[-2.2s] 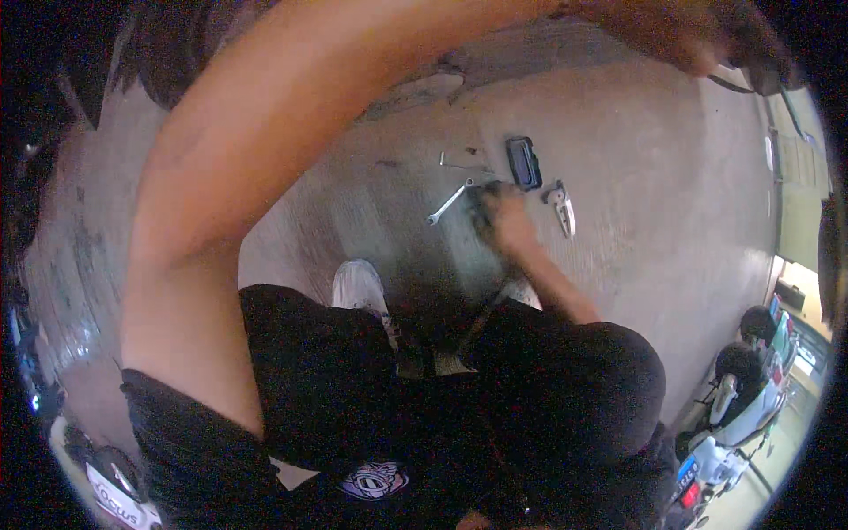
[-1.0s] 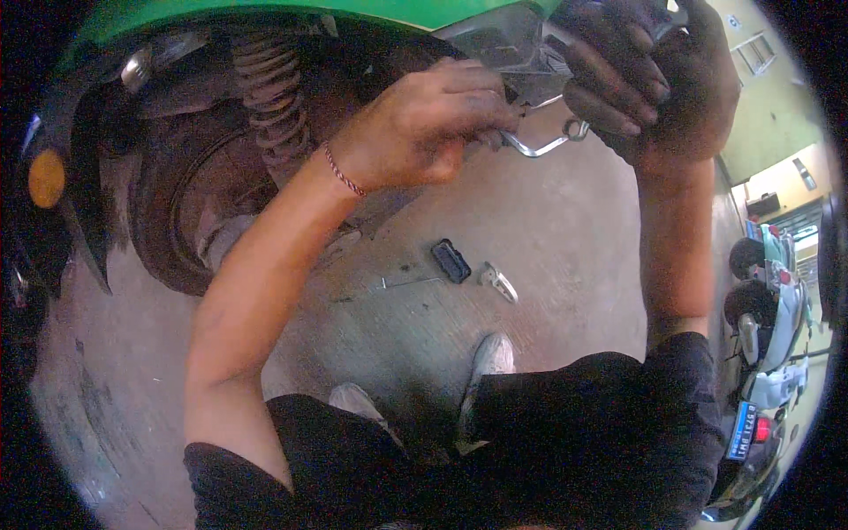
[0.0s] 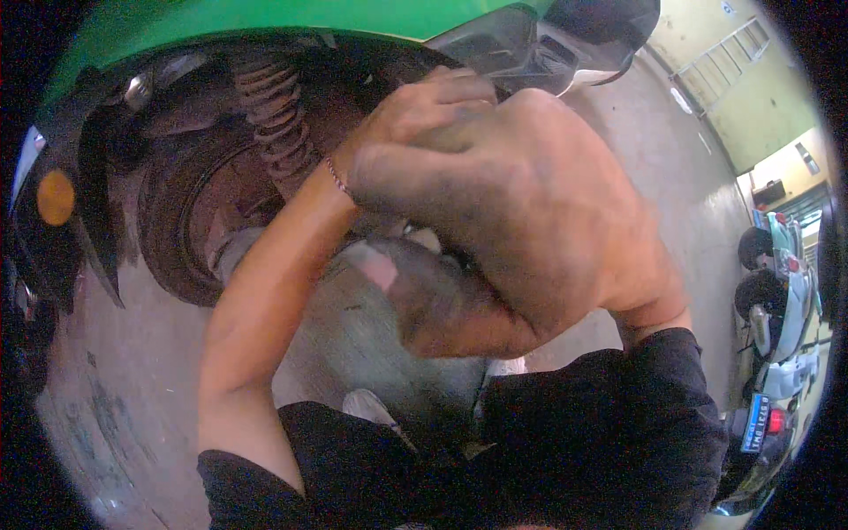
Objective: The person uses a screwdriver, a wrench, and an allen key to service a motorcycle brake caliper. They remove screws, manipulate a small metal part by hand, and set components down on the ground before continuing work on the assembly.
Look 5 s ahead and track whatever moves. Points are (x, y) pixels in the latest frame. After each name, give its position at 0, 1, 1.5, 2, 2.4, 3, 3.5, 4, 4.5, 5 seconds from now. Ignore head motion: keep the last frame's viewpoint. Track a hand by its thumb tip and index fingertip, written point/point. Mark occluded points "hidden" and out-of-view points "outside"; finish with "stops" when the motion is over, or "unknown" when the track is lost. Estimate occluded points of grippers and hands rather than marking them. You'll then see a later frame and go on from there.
silver combination wrench: (427, 241) (415, 320) hidden hidden hidden hidden (553, 244) (577, 174) (568, 173) (528, 217)
large silver allen key: (524, 148) (524, 147) (515, 147) (528, 159) hidden hidden hidden (552, 154) stops
left hand: (472, 162)/(503, 128) (469, 139)/(540, 127) (444, 133)/(517, 122) (471, 159)/(529, 143) (463, 160)/(507, 142) (492, 192)/(512, 158) (511, 182)/(519, 150) (527, 183)/(556, 152) (537, 183)/(569, 137) (533, 178)/(559, 132)
right hand: (428, 249)/(426, 205) (419, 328)/(443, 278) (584, 30)/(561, 94) (414, 283)/(420, 246) (417, 282)/(427, 237) (427, 285)/(442, 226) (462, 332)/(492, 256) (538, 212)/(529, 205) (564, 181)/(543, 143) (547, 223)/(507, 202)

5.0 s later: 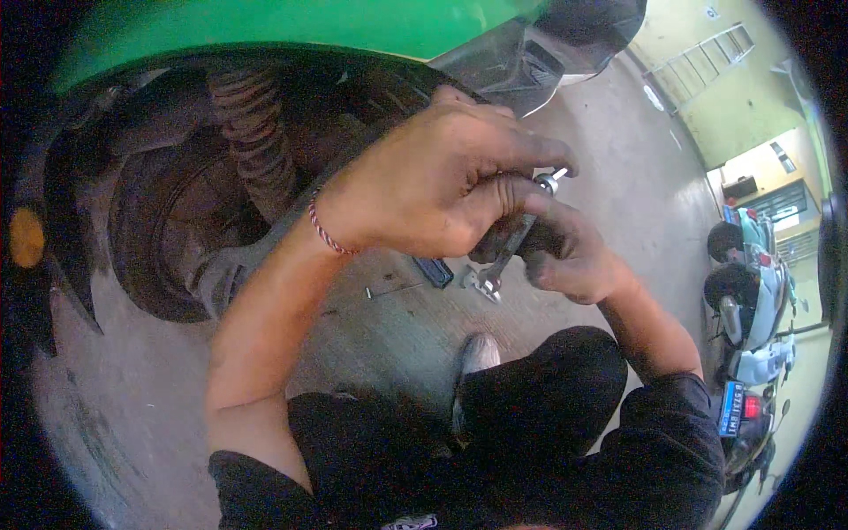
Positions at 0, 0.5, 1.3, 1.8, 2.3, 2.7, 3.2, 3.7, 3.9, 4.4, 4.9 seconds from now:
silver combination wrench: (517, 238) (546, 186) hidden hidden hidden hidden hidden hidden hidden hidden hidden
left hand: (526, 206)/(554, 161) (525, 224)/(549, 165) (556, 209)/(532, 176) (590, 195)/(574, 163) (591, 182)/(576, 154) (589, 185)/(582, 156) (596, 186)/(580, 155) (593, 168)/(573, 139) (590, 174)/(575, 147) (599, 161)/(583, 129) (579, 178)/(574, 147)
right hand: (538, 250)/(495, 222) (525, 191)/(521, 154) (547, 202)/(542, 154) (563, 215)/(561, 183) (583, 213)/(580, 154) (587, 215)/(575, 164) (594, 196)/(580, 162) (589, 188)/(578, 169) (585, 192)/(578, 165) (602, 179)/(576, 153) (589, 119)/(577, 94)

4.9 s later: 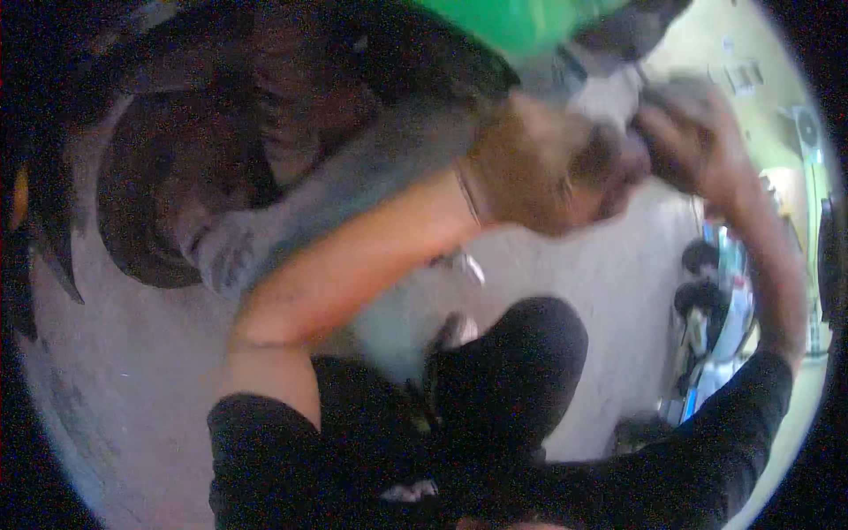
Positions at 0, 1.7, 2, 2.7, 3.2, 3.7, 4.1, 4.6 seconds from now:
large silver allen key: hidden (543, 165) (553, 156) (559, 146) (540, 116) (557, 148) (552, 158) (551, 169)
left hand: (609, 193)/(611, 167) (489, 134)/(525, 137) (509, 142)/(526, 123) (520, 101)/(525, 104) (485, 88)/(444, 77) (509, 95)/(512, 100) (528, 108)/(534, 116) (525, 125)/(510, 77)
right hand: (627, 146)/(625, 123) (566, 216)/(517, 199) (552, 176)/(534, 188) (559, 183)/(538, 164) (575, 180)/(571, 140) (560, 196)/(549, 165) (436, 308)/(438, 282) (425, 298)/(424, 281)

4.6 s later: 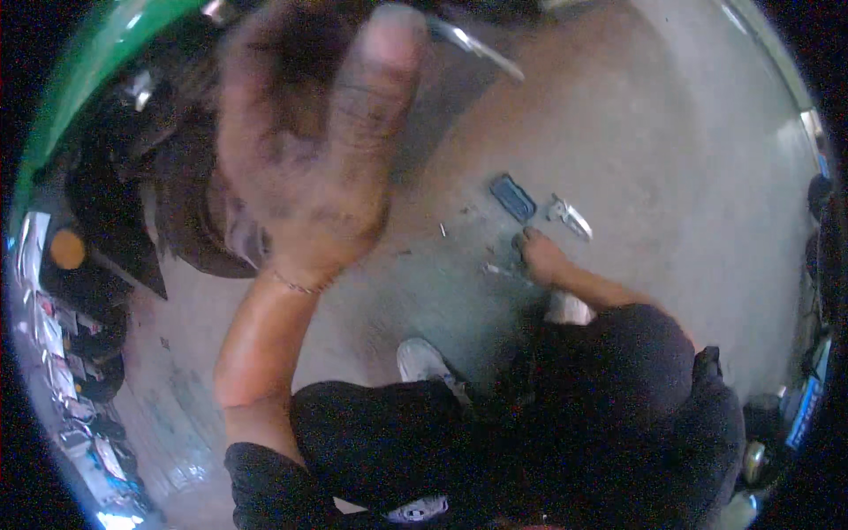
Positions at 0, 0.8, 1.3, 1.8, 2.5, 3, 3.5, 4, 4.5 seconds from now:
silver combination wrench: (507, 273) (509, 127) (500, 106) (550, 65) outside hidden hidden hidden hidden
large silver allen key: (470, 44) (501, 74) (524, 93) (522, 64) hidden hidden hidden (387, 35) (370, 26)
left hand: (330, 23)/outside (462, 60)/(466, 23) (498, 96)/(494, 52) (507, 94)/(506, 39) (540, 35)/(550, 24) unknown
right hand: (522, 260)/(521, 241) (513, 161)/(460, 132) (500, 162)/(448, 141) (617, 93)/(540, 45) unknown

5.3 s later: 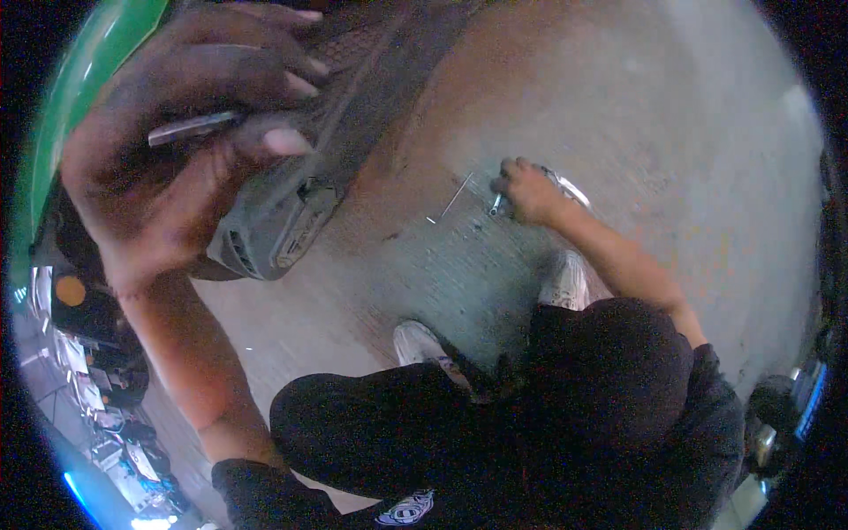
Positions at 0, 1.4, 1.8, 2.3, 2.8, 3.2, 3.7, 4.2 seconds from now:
silver combination wrench: hidden (144, 46) (173, 47) (147, 52) hidden (98, 127) outside (69, 180)
large silver allen key: (199, 126) (314, 12) (292, 57) hidden hidden hidden (275, 68) (261, 119)
left hand: (280, 128)/(282, 68) (281, 70)/(281, 24) (284, 84)/(265, 39) (180, 116)/(282, 28) (163, 128)/outside (164, 188)/(169, 81) (253, 76)/(165, 23) (198, 123)/(144, 152)
right hand: (508, 203)/(506, 182) outside/(96, 80) outside/(120, 86) unknown

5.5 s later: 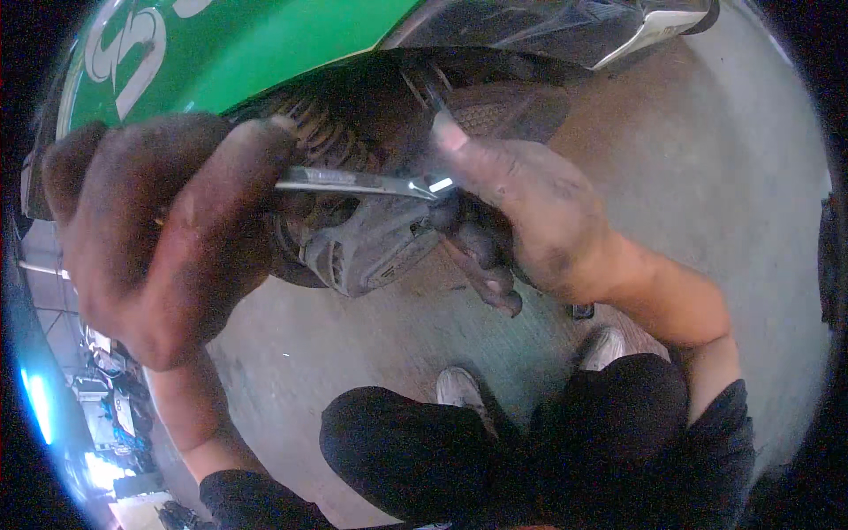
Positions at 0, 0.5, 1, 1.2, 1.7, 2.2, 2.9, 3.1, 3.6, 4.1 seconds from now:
silver combination wrench: (311, 179) (351, 214) (452, 212) (478, 191) (449, 219) (494, 192) (549, 161) (589, 138) (465, 63) hidden
large silver allen key: (439, 109) (448, 128) (454, 112) (491, 126) (491, 126) (497, 137) (506, 154) (531, 148) (541, 127) hidden
left hand: (241, 202)/(267, 135) (275, 237)/(286, 161) (437, 232)/(436, 195) (469, 208)/(473, 165) (417, 230)/(381, 160) (485, 261)/(537, 200) (502, 188)/(522, 132) (488, 178)/(503, 128) (505, 170)/(543, 136) (475, 214)/(544, 147)
right hand: (436, 156)/(423, 137) (436, 167)/(452, 228) (486, 167)/(455, 165) (538, 144)/(498, 147) (431, 249)/(405, 244) (420, 274)/(398, 236) (574, 190)/(530, 179) (607, 150)/(569, 132) (367, 116)/(370, 39) (304, 325)/(310, 302)

